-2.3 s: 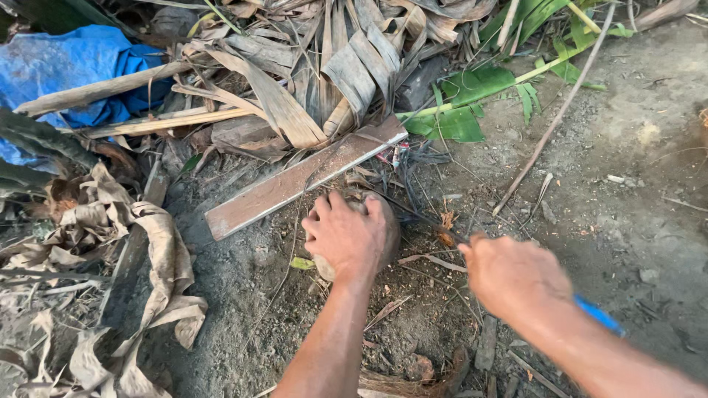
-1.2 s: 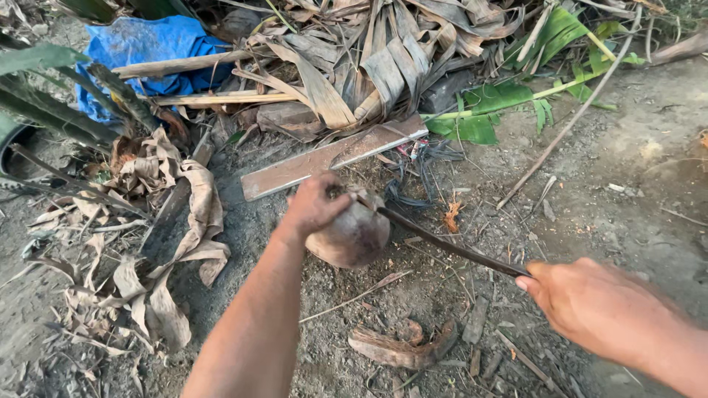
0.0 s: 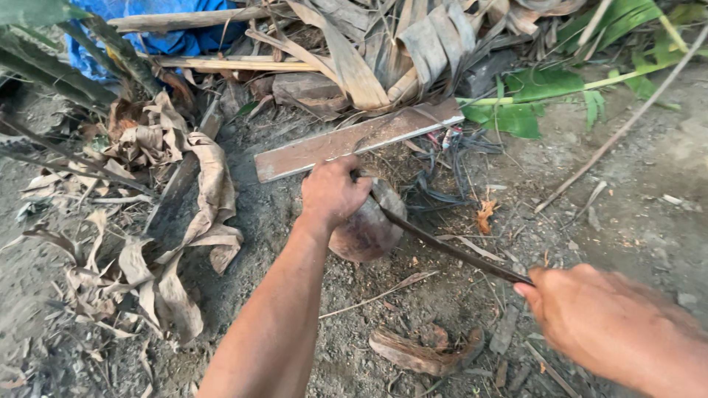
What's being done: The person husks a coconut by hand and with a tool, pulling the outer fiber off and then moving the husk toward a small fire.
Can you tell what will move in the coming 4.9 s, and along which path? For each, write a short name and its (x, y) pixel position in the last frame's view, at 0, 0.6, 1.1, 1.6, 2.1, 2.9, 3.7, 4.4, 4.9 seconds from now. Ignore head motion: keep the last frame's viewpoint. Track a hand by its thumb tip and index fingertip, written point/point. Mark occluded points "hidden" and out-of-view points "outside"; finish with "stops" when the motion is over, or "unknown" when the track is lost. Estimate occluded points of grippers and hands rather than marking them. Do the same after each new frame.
brown coconut: (364, 223) (366, 215) (396, 210) (405, 217) (397, 212) (386, 181) (390, 173) (413, 202) (416, 187)
blue-handled machete: (481, 264) (523, 253) (476, 252) (454, 245) (462, 237) (566, 332) (528, 257) stops
wide piece of coconut husk: hidden hidden hidden hidden hidden hidden (432, 175) (498, 198) (455, 227)
left hand: (365, 180)/(359, 171) (359, 183)/(347, 168) (385, 187)/(361, 189) (399, 220)/(387, 212) (411, 238)/(364, 200) (375, 141)/(343, 132) (405, 158)/(387, 138) (423, 164)/(402, 148) (431, 189)/(411, 144)
right hand: (521, 291)/(556, 311) (561, 287)/(543, 251) (477, 283)/(476, 241) (446, 250)/(448, 227) (463, 257)/(464, 238) (582, 374)/(582, 346) (415, 188)/(408, 165) (463, 208)/(479, 157) (442, 243)/(454, 225)

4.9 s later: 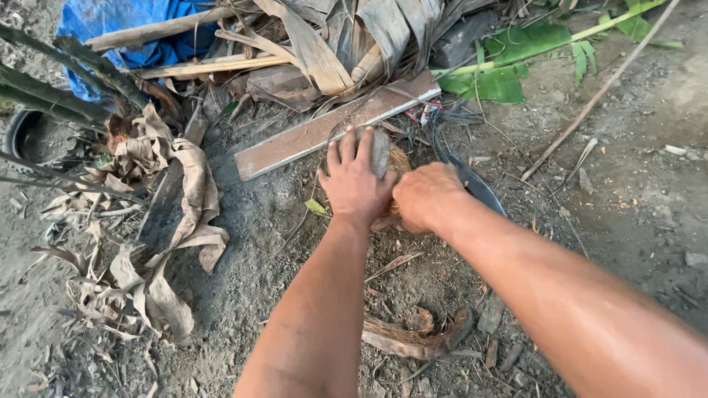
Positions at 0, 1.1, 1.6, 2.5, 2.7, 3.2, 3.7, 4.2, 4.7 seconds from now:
brown coconut: (376, 171) (395, 185) (401, 185) (400, 174) (404, 172) (402, 188) (405, 197) (388, 200) (354, 173)
blue-handled machete: (485, 193) (485, 193) (485, 193) (485, 193) (485, 193) (485, 193) (520, 226) (520, 221) (508, 226)
wide piece of coconut husk: (398, 210) (433, 259) (434, 243) outside outside outside outside hidden hidden
left hand: (393, 172)/(366, 127) (393, 145)/(373, 132) (400, 156)/(373, 134) (396, 171)/(378, 136) (397, 170)/(382, 137) (401, 156)/(390, 138) (417, 153)/(382, 125) (373, 159)/(329, 149) (343, 152)/(332, 132)
right hand: (404, 227)/(419, 207) (433, 291)/(460, 293) (426, 261)/(439, 255) outside outside outside (559, 293)/(554, 275) (553, 290)/(570, 265) (534, 266)/(541, 252)

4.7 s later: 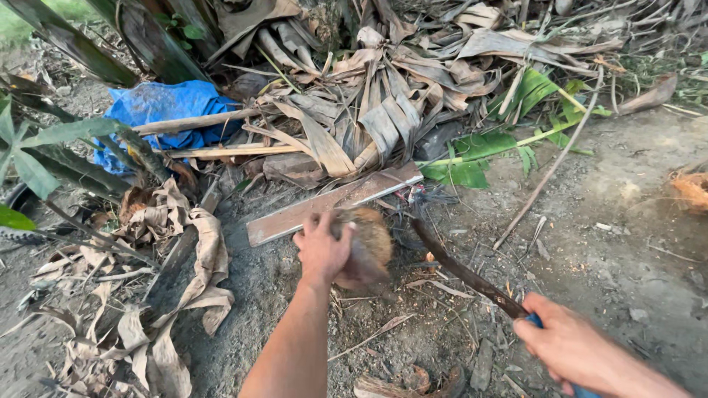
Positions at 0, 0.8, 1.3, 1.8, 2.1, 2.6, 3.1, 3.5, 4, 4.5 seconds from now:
brown coconut: (356, 248) (368, 255) (369, 256) (379, 253) (380, 256) (383, 255) (386, 249) (389, 243) (394, 242) (370, 257)
blue-handled machete: (489, 291) (486, 324) (488, 322) (517, 315) (513, 300) (503, 271) (539, 263) (496, 256) (480, 275) (499, 308)
left hand: (348, 229)/(338, 213) (344, 217)/(350, 212) (350, 211)/(353, 206) (365, 213)/(365, 206) (365, 216)/(367, 207) (372, 215)/(371, 204) (390, 231)/(389, 208) (390, 214)/(369, 208) (378, 217)/(356, 218) (354, 225)/(354, 217)
right hand: (515, 326)/(517, 315) (536, 394)/(519, 330) outside/(523, 336) outside/(553, 321) (611, 359)/(538, 292) (561, 301)/(515, 259) (602, 276)/(579, 260) (517, 273)/(514, 260) (464, 283)/(468, 260) (532, 345)/(513, 307)

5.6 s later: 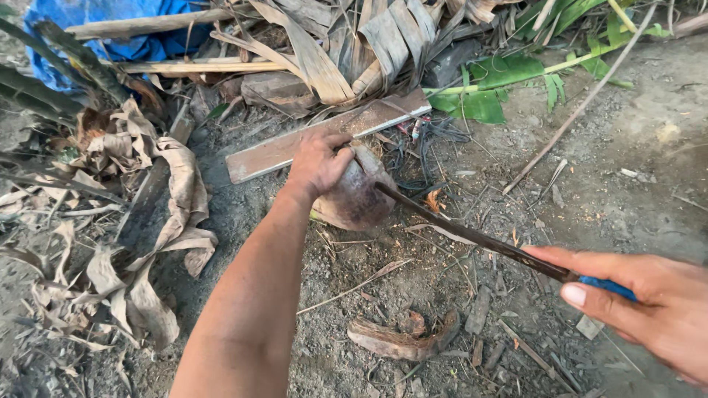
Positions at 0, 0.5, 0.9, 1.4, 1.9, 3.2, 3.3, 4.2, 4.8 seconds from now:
brown coconut: (354, 192) (371, 193) (355, 188) (370, 184) (369, 187) (343, 206) (338, 201) (363, 177) (405, 172)
blue-handled machete: (509, 251) (514, 260) (523, 208) (495, 212) (448, 214) hidden hidden (521, 275) (521, 275)
fibrous strip of coconut husk: hidden hidden hidden hidden hidden (380, 182) (374, 174) (408, 186) (441, 190)
left hand: (349, 153)/(348, 139) (383, 159)/(377, 146) (360, 156)/(358, 142) (368, 150)/(348, 131) (368, 168)/(341, 168) (357, 192)/(345, 171) (351, 184)/(342, 165) (370, 143)/(358, 124) (434, 167)/(429, 140)
right hand: (565, 295)/(546, 260) (550, 284)/(536, 258) (575, 225)/(560, 208) (499, 231)/(499, 207) (452, 242)/(451, 210) (381, 223)/(387, 162) (373, 215)/(374, 165) (380, 210)/(379, 185) (438, 181)/(452, 173)

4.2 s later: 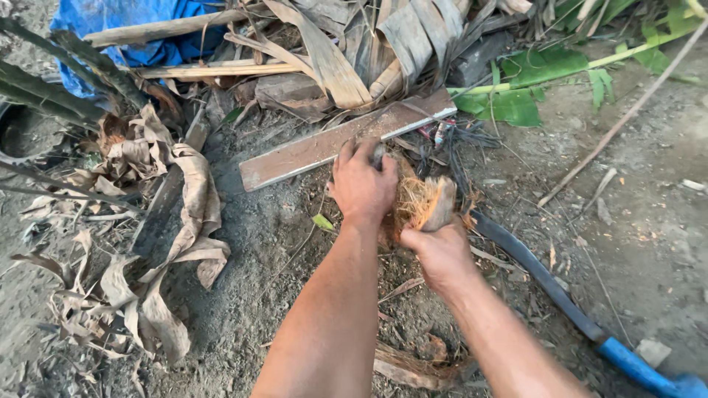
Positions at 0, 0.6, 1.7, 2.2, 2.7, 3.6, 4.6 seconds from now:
brown coconut: (382, 193) (429, 189) (456, 190) (459, 196) (460, 196) (446, 205) (456, 210)
fibrous strip of coconut husk: (431, 206) (461, 207) (458, 239) (465, 247) (471, 251) (539, 240) (471, 288)
left hand: (389, 157)/(377, 136) (462, 184)/(457, 153) (490, 188)/(462, 141) (500, 194)/(466, 148) (497, 189)/(459, 149) (485, 208)/(456, 166) (439, 168)/(424, 155)
right hand: (401, 231)/(399, 204) (466, 203)/(482, 193) (499, 264)/(487, 258) (502, 278)/(494, 271) (514, 295)/(502, 280) (472, 274)/(484, 247) (492, 327)/(492, 325)

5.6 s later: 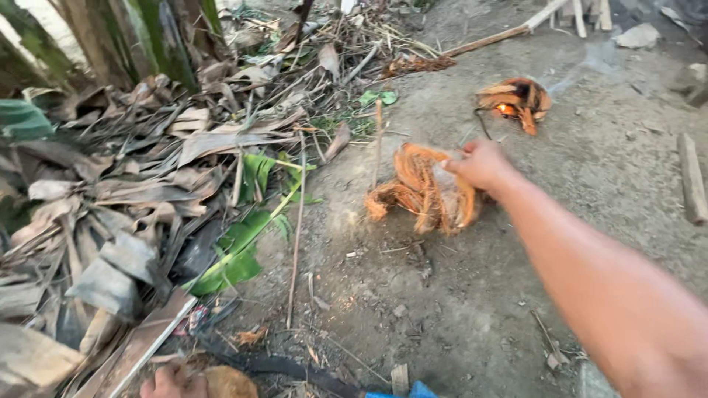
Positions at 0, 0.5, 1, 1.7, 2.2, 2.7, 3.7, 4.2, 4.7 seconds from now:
brown coconut: (216, 383) (212, 380) outside outside outside outside outside outside outside
blue-handled machete: (326, 381) (326, 381) (326, 381) (310, 388) outside outside outside outside outside
fibrous strip of coconut husk: (451, 164) (453, 149) (418, 171) (418, 171) hidden hidden hidden hidden hidden
left hand: (198, 368)/(178, 365) (185, 359)/(164, 350) (195, 386)/(163, 379) outside outside outside outside outside outside/(102, 396)
right hand: (444, 166)/(468, 150) (453, 155)/(469, 148) (423, 181)/(432, 153) (368, 385)/(365, 372) outside outside outside outside outside

